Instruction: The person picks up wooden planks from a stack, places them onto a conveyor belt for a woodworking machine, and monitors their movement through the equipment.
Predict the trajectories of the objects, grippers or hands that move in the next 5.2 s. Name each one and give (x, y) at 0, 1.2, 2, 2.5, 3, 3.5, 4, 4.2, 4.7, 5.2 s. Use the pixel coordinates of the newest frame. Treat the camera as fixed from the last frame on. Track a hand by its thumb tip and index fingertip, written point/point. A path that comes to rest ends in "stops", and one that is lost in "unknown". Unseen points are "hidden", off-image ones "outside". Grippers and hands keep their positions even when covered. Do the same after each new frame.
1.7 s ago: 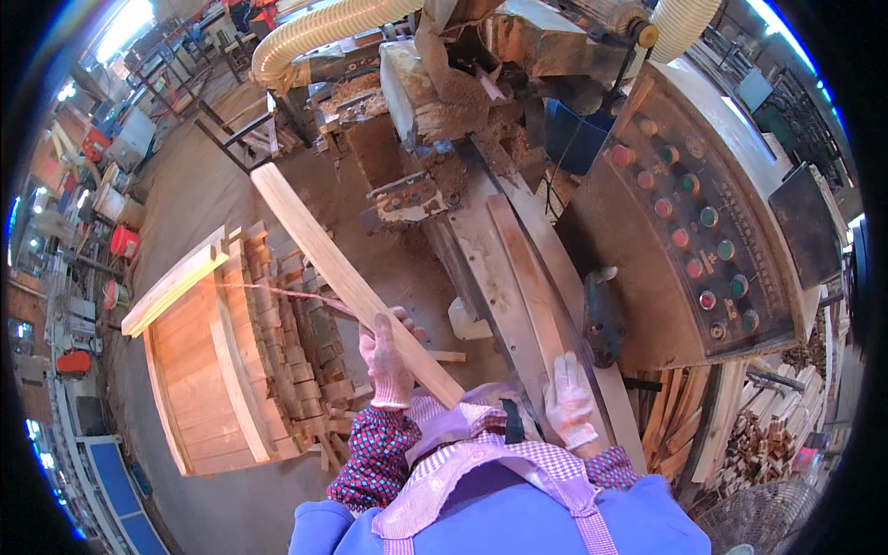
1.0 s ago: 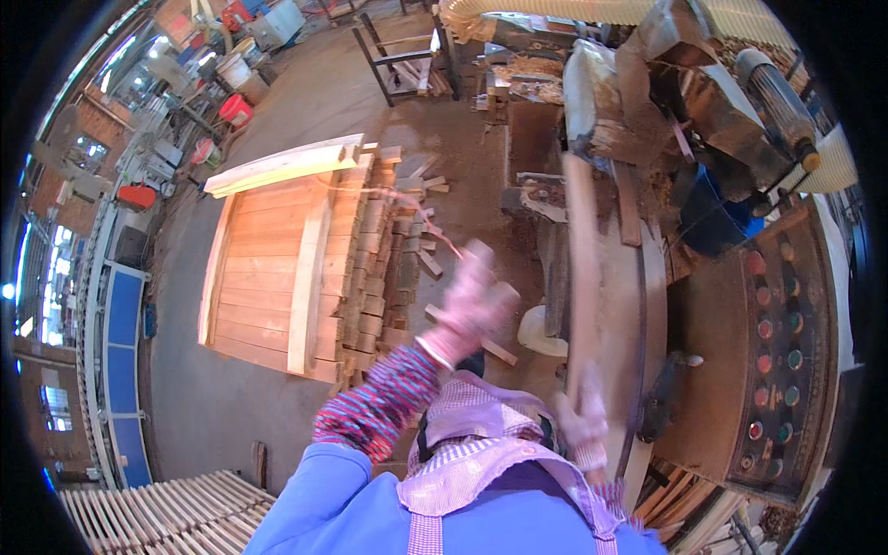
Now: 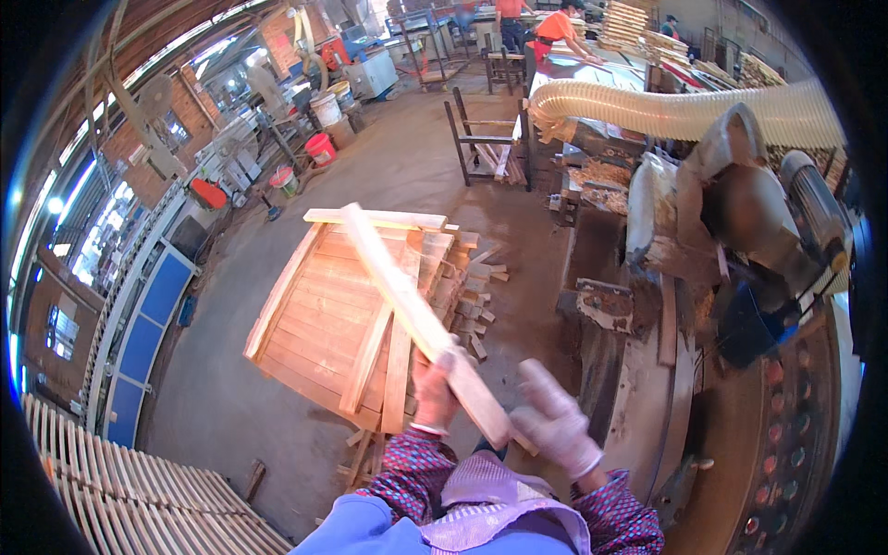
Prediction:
wooden plank: (423, 322) (673, 323) hidden hidden hidden hidden hidden hidden hidden hidden
wooden plank: hidden (582, 356) (656, 403) (670, 326) hidden hidden hidden hidden hidden hidden
wooden plank: hidden (556, 348) (540, 335) (561, 316) (656, 396) (672, 316) (671, 294) hidden hidden hidden
wooden plank: (377, 218) (377, 218) (377, 218) (377, 218) (381, 219) (399, 233) (630, 430) (641, 445) (674, 327) (692, 308)
wooden plank: (400, 340) (400, 340) (400, 340) (400, 340) (400, 340) (400, 340) (400, 340) (404, 327) (388, 317) (564, 365)
wooden plank: (366, 358) (366, 358) (366, 358) (366, 358) (366, 358) (366, 358) (366, 358) (366, 358) (377, 315) (527, 364)
left hand: (449, 353)/(450, 336) (570, 405)/(562, 384) (539, 390)/(535, 374) (578, 372)/(573, 358) (388, 214)/(390, 229) (413, 239)/(417, 236) (476, 355)/(453, 313) (423, 338)/(378, 301) (394, 332)/(367, 306) (536, 399)/(557, 370)
right hand: (525, 410)/(534, 371) (558, 460)/(592, 423) (622, 480)/(644, 464) (575, 407)/(595, 366) (620, 483)/(643, 464) (636, 344)/(649, 325) (586, 536)/(610, 516) (599, 533)/(623, 521) (654, 367)/(670, 350) (521, 468)/(558, 425)

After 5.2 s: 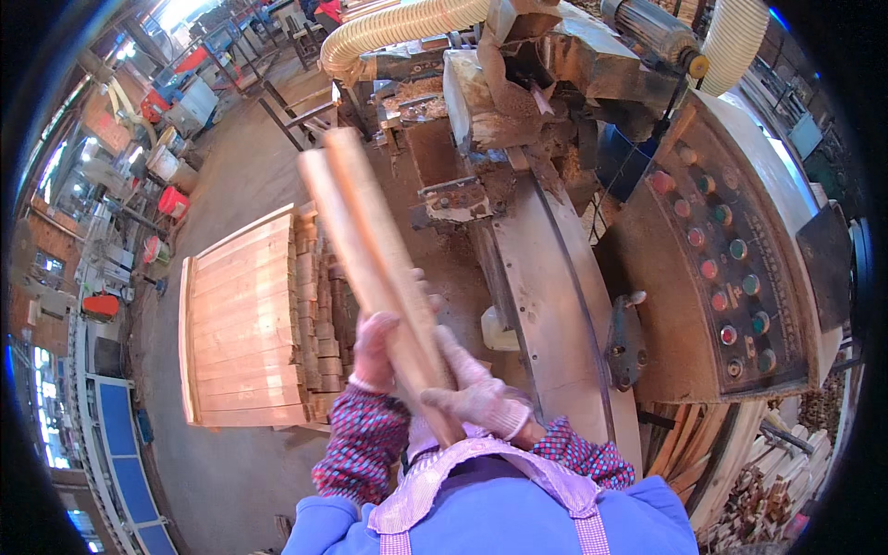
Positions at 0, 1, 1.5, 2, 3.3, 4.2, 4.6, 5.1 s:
wooden plank: (393, 271) (518, 196) hidden hidden hidden hidden hidden hidden
wooden plank: (368, 289) (380, 274) (552, 285) (514, 183) hidden hidden hidden hidden
wooden plank: (186, 341) (186, 341) (183, 322) (186, 323) (517, 203) hidden hidden hidden
wooden plank: hidden hidden hidden (190, 320) (360, 279) (520, 184) (501, 186) hidden
wooden plank: hidden hidden hidden hidden (240, 419) (248, 430) (342, 293) (530, 218)
wooden plank: hidden hidden hidden hidden hidden (243, 434) (324, 304) (411, 283)
left hand: (395, 316)/(413, 281) (454, 312)/(435, 290) (193, 348)/(165, 345) (195, 357)/(191, 360) (426, 301)/(419, 296) (253, 435)/(255, 421) (378, 340)/(387, 336) (438, 319)/(443, 323)
right hand: (435, 389)/(449, 331) (468, 359)/(472, 316) (564, 370)/(576, 346) (526, 224)/(531, 206) (498, 274)/(492, 248) (534, 222)/(532, 204) (423, 403)/(421, 354) (554, 294)/(560, 268)

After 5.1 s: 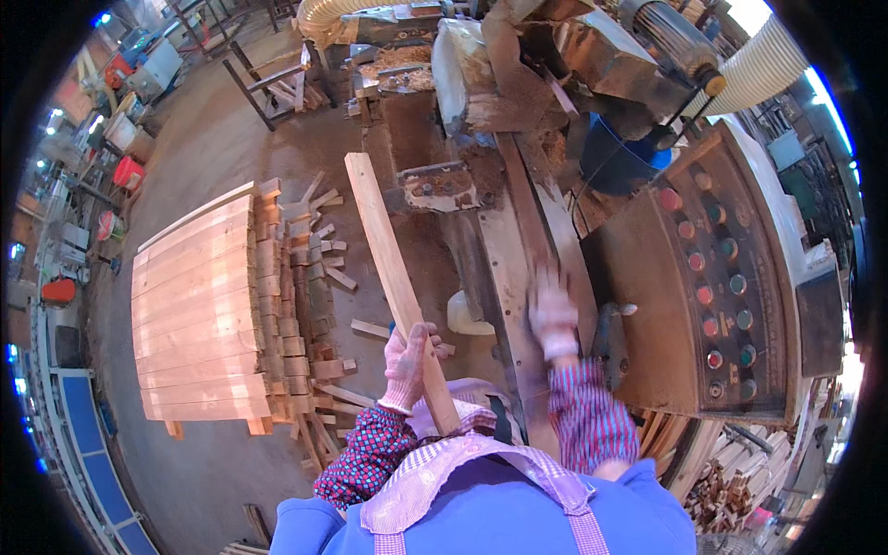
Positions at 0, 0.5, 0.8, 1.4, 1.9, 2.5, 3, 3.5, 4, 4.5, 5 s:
wooden plank: (526, 215) (509, 184) hidden hidden hidden hidden hidden hidden hidden hidden hidden
wooden plank: (398, 289) (410, 282) (541, 298) (522, 194) (522, 194) hidden hidden hidden hidden hidden hidden
wooden plank: hidden (203, 418) (205, 409) (265, 376) (544, 304) (516, 184) hidden hidden hidden hidden hidden
wooden plank: hidden hidden hidden (264, 392) (393, 294) (346, 282) (543, 253) (526, 191) hidden hidden hidden
wooden plank: hidden hidden hidden hidden (195, 403) (195, 403) (202, 389) (231, 384) (551, 316) (521, 195) hidden
wooden plank: hidden hidden hidden hidden hidden hidden hidden (233, 389) (390, 281) (350, 280) (542, 289)
wooden plank: hidden hidden hidden hidden hidden hidden hidden hidden (189, 388) (189, 388) (195, 369)
left hand: (421, 321)/(424, 323) (420, 328)/(386, 306) (214, 395)/(214, 392) (298, 369)/(292, 358) (424, 316)/(421, 308) (414, 316)/(403, 310) (204, 380)/(207, 369) (268, 387)/(265, 373) (403, 316)/(412, 314) (382, 309)/(384, 303) (204, 360)/(204, 366)
right hand: (538, 292)/(547, 266) (471, 401)/(480, 357) (546, 395)/(554, 368) (452, 319)/(449, 279) (533, 400)/(551, 371) (441, 371)/(442, 320) (537, 351)/(547, 324) (423, 341)/(416, 300) (531, 405)/(551, 376) (485, 292)/(492, 260) (536, 387)/(551, 360)

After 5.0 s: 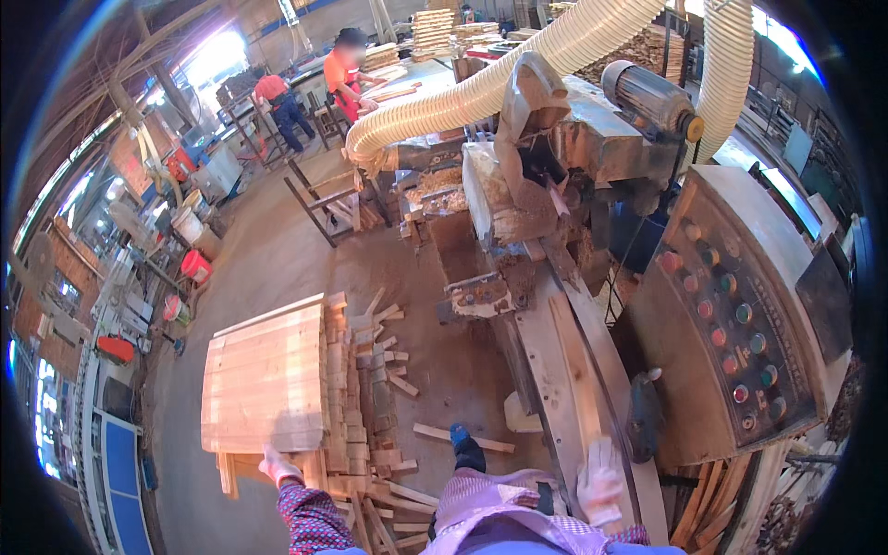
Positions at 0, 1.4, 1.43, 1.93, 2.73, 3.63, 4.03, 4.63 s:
wooden plank: (261, 443) (558, 293) (557, 290) (542, 259) hidden hidden hidden hidden
wooden plank: hidden (446, 367) (444, 367) (572, 392) (552, 284) hidden hidden hidden
wooden plank: hidden (259, 430) (259, 430) (259, 430) (342, 428) (540, 286) (540, 286) hidden
wooden plank: hidden hidden hidden hidden (337, 430) (423, 375) (561, 386) (551, 288)
wooden plank: hidden hidden hidden hidden hidden (259, 419) (259, 419) (278, 428)
left hand: (269, 439)/(268, 445) (474, 400)/(471, 396) (471, 399)/(467, 395) (306, 421)/(282, 428) (369, 440)/(367, 422) (463, 398)/(455, 398) (310, 409)/(285, 413) (294, 435)/(304, 427)
right hand: (580, 465)/(593, 438) (567, 343)/(572, 325) (565, 337)/(570, 319) (569, 491)/(586, 461) (443, 475)/(434, 427) (529, 366)/(536, 345) (572, 488)/(586, 460) (545, 342)/(549, 326)

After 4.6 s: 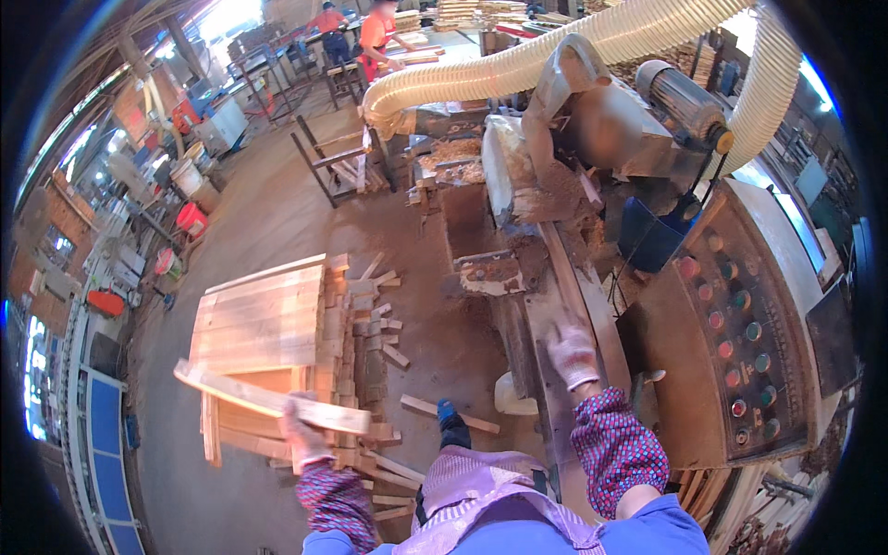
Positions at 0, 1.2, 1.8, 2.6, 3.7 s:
wooden plank: (271, 394) (560, 276) hidden hidden hidden
wooden plank: (268, 405) (449, 337) (564, 287) (559, 246) hidden
wooden plank: hidden (261, 371) (249, 365) (540, 386) (559, 239)
wooden plank: hidden hidden hidden (464, 363) (572, 386)
left hand: (286, 401)/(296, 393) (496, 389)/(489, 371) (255, 354)/(263, 350) (487, 411)/(482, 400) (280, 346)/(270, 364)
right hand: (551, 328)/(557, 312) (489, 438)/(499, 386) (576, 354)/(582, 331) (542, 490)/(562, 460) (567, 475)/(582, 448)

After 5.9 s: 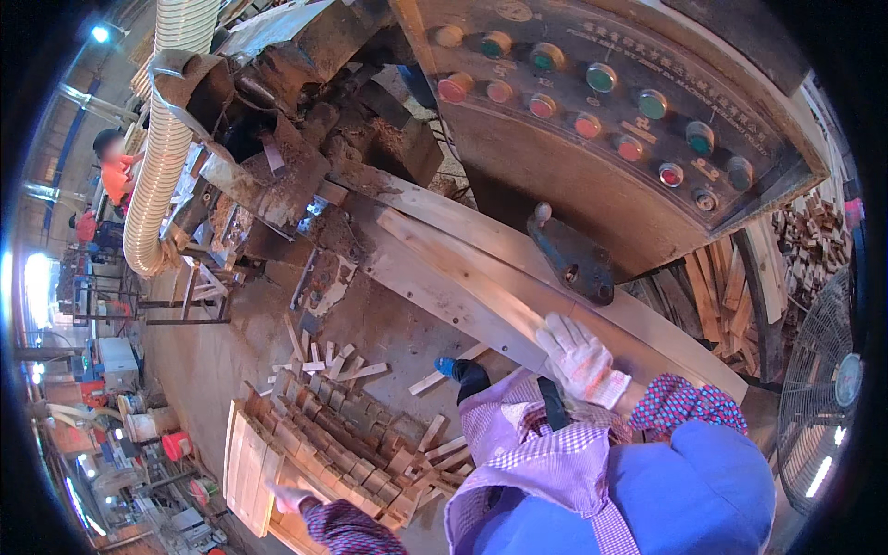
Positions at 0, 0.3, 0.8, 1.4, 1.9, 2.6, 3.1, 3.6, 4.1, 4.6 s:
wooden plank: (468, 276) (377, 215) (361, 201) hidden hidden hidden hidden hidden hidden hidden
wooden plank: hidden (271, 492) (318, 433) (414, 227) (351, 218) hidden hidden hidden hidden hidden
wooden plank: hidden hidden (315, 446) (353, 388) (335, 360) (373, 212) (318, 223) hidden hidden hidden
wooden plank: hidden hidden hidden hidden (244, 488) (258, 483) (369, 352) (379, 214) (342, 200) hidden
wooden plank: hidden hidden hidden hidden hidden (274, 484) (356, 364) (352, 358) (483, 283) (368, 199)
left hand: (301, 470)/(283, 474) (261, 480)/(271, 472) (354, 438)/(358, 418) (389, 395)/(385, 381) (417, 377)/(390, 367) (267, 474)/(273, 463) (404, 381)/(408, 371) (398, 362)/(404, 359) (308, 410)/(285, 423) (252, 450)/(252, 445)
right hand: (552, 359)/(536, 329) (447, 256)/(432, 235) (414, 470)/(372, 420) (489, 279)/(478, 254) (483, 401)/(455, 362) (435, 242)/(423, 216) (502, 400)/(482, 358) (443, 244)/(431, 222) (533, 349)/(522, 309) (415, 218)/(405, 196)

